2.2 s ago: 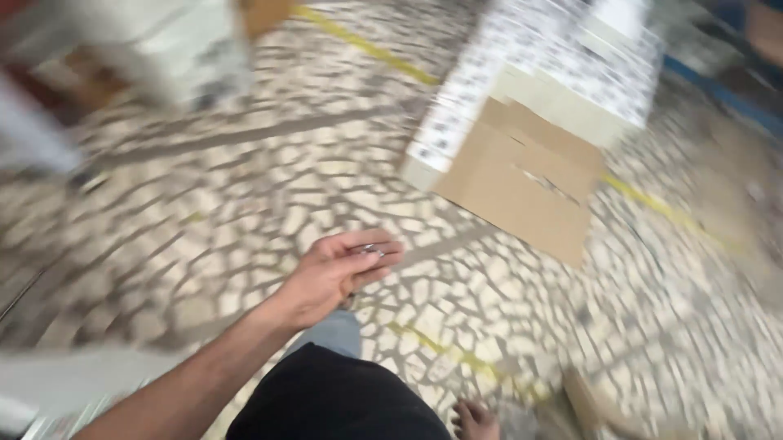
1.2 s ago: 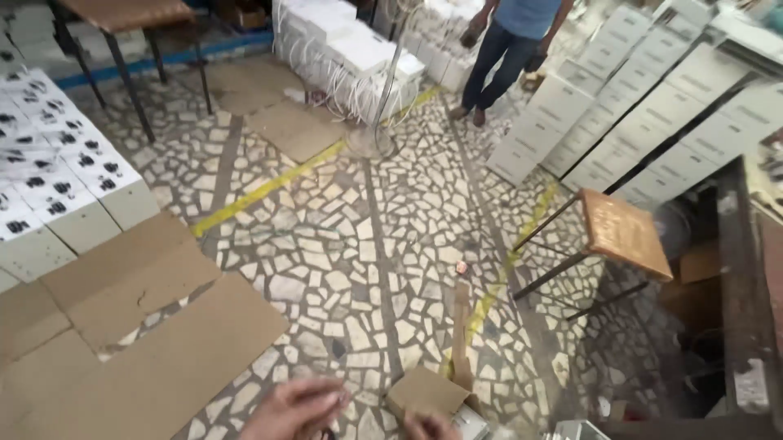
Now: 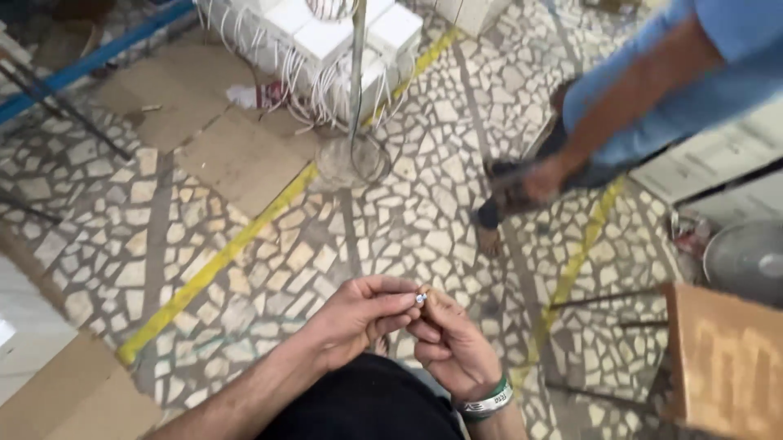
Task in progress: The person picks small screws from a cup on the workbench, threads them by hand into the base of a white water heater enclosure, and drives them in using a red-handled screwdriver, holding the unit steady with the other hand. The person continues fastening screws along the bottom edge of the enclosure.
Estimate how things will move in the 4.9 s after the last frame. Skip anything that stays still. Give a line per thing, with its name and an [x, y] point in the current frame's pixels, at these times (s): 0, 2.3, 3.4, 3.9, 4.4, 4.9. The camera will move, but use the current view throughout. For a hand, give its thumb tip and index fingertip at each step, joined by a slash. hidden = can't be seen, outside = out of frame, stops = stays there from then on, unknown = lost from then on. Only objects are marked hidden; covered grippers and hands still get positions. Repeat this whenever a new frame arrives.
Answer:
small silver screw: [420, 298] outside outside outside hidden hidden
left hand: [407, 290]/[419, 283] outside outside outside outside outside
right hand: [438, 290]/[425, 290] outside outside outside outside outside

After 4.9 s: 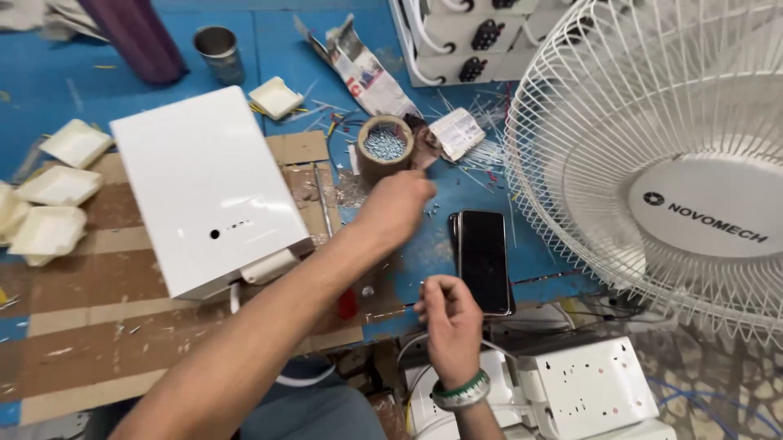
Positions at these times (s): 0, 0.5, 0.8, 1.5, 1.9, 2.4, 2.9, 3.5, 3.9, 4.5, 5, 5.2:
red-handled screwdriver: [335, 254] [335, 254] [335, 254] [335, 254] [335, 254] [335, 254] [327, 245] [329, 387] [319, 382] [314, 396] [327, 369] [321, 365]
small silver screw: hidden hidden hidden [266, 358] [258, 376] [272, 368] [240, 365] [224, 309] [216, 311] [230, 314] [272, 267] [268, 265]
left hand: [415, 203]/[424, 199] [302, 401]/[305, 389] [256, 420]/[259, 408] [230, 395]/[229, 366] [232, 405]/[233, 379] [250, 392]/[259, 370] [223, 374]/[242, 366] [201, 316]/[226, 307] [201, 308]/[222, 306] [215, 309]/[235, 306] [249, 294]/[259, 263] [254, 290]/[264, 262]
right hand: [429, 282]/[422, 283] [412, 241]/[415, 235] [422, 203]/[428, 199] [301, 350]/[296, 340] [293, 369]/[283, 358] [305, 366]/[296, 357] [317, 295]/[337, 268] outside/[341, 397] [323, 437]/[330, 393] [316, 434]/[313, 410] [327, 403]/[316, 385] [322, 399]/[310, 382]

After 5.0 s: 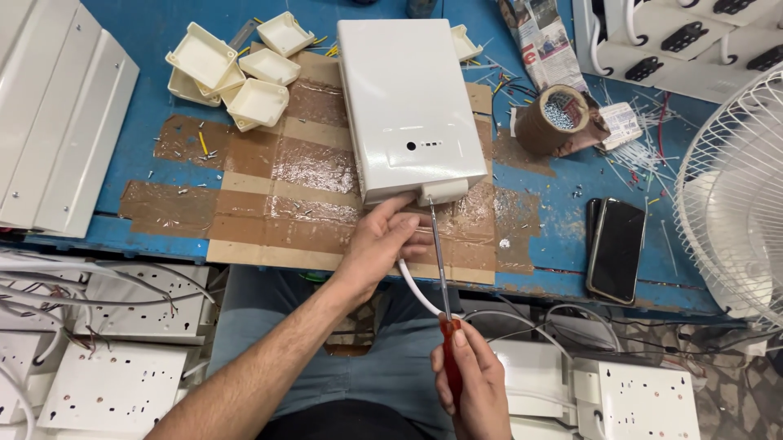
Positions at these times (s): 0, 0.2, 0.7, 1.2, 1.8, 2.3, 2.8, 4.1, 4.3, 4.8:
red-handled screwdriver: [447, 308] [444, 302] [451, 300] [458, 297] [470, 297] [467, 298] [460, 300] [453, 304] [450, 312] [535, 288]
small silver screw: [431, 200] [430, 197] [429, 197] [429, 196] [429, 196] [428, 196] [428, 196] [430, 199] [425, 207] [335, 199]
left hand: [413, 217]/[416, 194] [416, 216]/[419, 195] [415, 217]/[419, 195] [416, 221]/[419, 193] [417, 219]/[420, 192] [415, 216]/[420, 192] [415, 216]/[420, 192] [415, 219]/[416, 198] [414, 213]/[425, 211] [316, 191]/[323, 181]
right hand: [460, 334]/[440, 318] [459, 329]/[438, 313] [462, 330]/[448, 309] [458, 330]/[464, 296] [498, 323]/[469, 304] [480, 323]/[472, 297] [469, 325]/[464, 300] [465, 329]/[454, 305] [463, 344]/[452, 319] [531, 316]/[543, 295]

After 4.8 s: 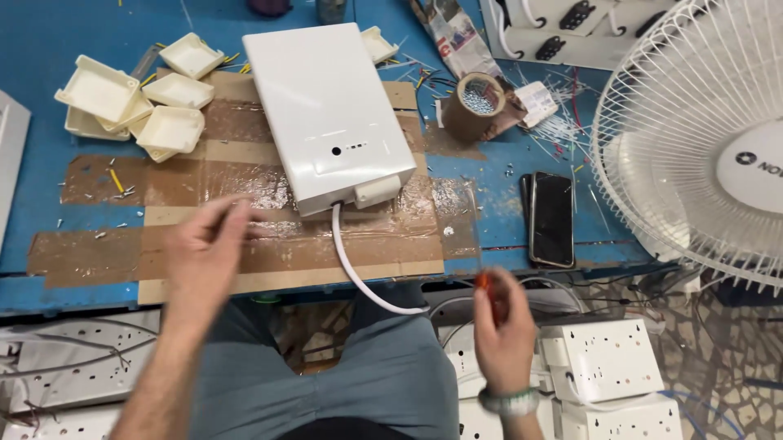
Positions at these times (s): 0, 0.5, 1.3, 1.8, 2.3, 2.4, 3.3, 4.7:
red-handled screwdriver: [480, 266] [495, 221] [493, 223] [493, 223] [493, 223] [493, 223] [493, 223] [403, 306]
small silver screw: [268, 214] [164, 222] [353, 281] hidden hidden hidden [377, 281] [318, 228]
left hand: [243, 210]/[250, 198] [174, 223]/[166, 217] [371, 286]/[369, 263] [316, 266]/[310, 243] [314, 267]/[309, 249] [315, 268]/[308, 251] [365, 286]/[373, 274] [302, 235]/[313, 233]
right hand: [478, 293]/[486, 271] [493, 249]/[505, 225] [440, 263]/[425, 250] [504, 182]/[495, 166] [481, 105]/[487, 98] [477, 107]/[482, 99] [393, 288]/[395, 240] [412, 342]/[416, 312]

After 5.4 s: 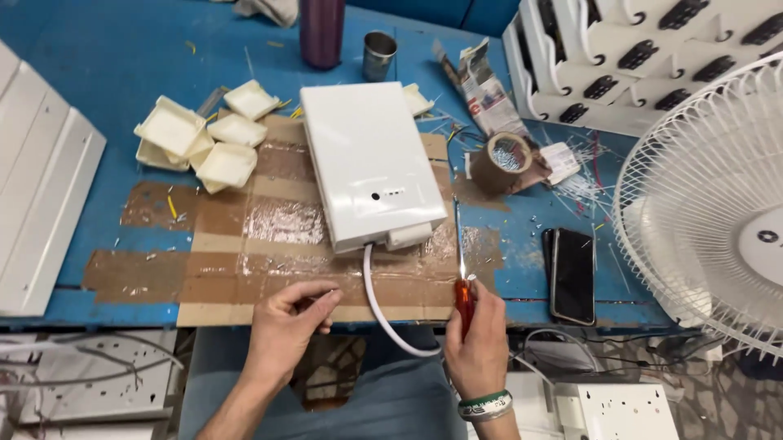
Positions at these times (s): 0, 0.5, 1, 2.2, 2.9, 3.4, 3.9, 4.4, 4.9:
red-handled screwdriver: [462, 274] [459, 270] [457, 258] stops
small torn paper scrap: hidden hidden hidden hidden hidden [452, 28] [454, 24] outside [478, 94]
left hand: [334, 297]/[337, 289] [352, 299]/[355, 286] [412, 115]/[419, 104] [445, 32]/[444, 30] [441, 28]/[443, 31] [447, 31]/[441, 33] [450, 28]/[437, 34] outside/[442, 10] [449, 90]/[458, 93]
right hand: [459, 311]/[478, 280] [452, 290]/[470, 270] [496, 111]/[506, 103] [453, 38]/[453, 44] [454, 35]/[457, 37] [456, 31]/[460, 35] [452, 34]/[456, 35] [453, 40]/[460, 38] [485, 91]/[475, 87]

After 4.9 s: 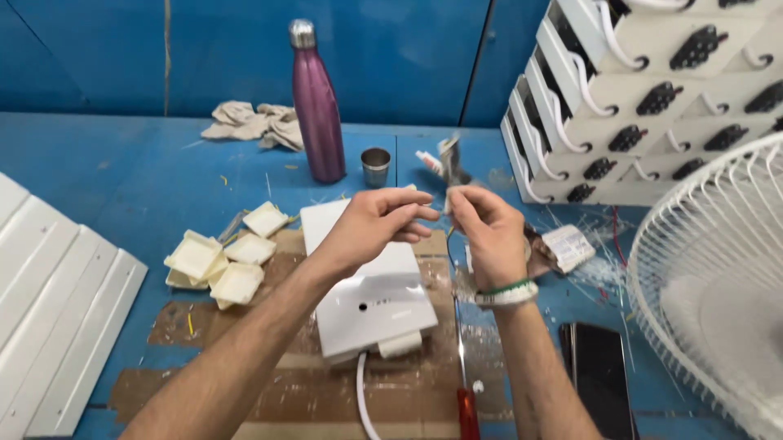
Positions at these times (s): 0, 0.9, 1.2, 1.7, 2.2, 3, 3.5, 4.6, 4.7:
small silver screw: hidden [397, 361] [397, 366] [398, 372] [392, 372] [381, 374] [385, 375] [376, 373] [380, 368]
small torn paper scrap: [448, 205] [397, 364] [395, 373] [395, 383] [390, 382] [381, 378] [384, 379] [377, 374] [380, 369]
left hand: [417, 207]/[429, 206] [384, 369]/[392, 357] [386, 376]/[392, 365] [387, 381]/[387, 371] [379, 378]/[382, 367] [370, 386]/[373, 363] [373, 383]/[379, 364] [358, 385]/[356, 334] [361, 389]/[358, 338]
right hand: [452, 203]/[445, 199] [404, 371]/[401, 358] [404, 377]/[400, 364] [408, 382]/[405, 367] [400, 381]/[398, 368] [393, 380]/[390, 373] [397, 379]/[394, 368] [380, 379]/[376, 364] [383, 373]/[381, 363]

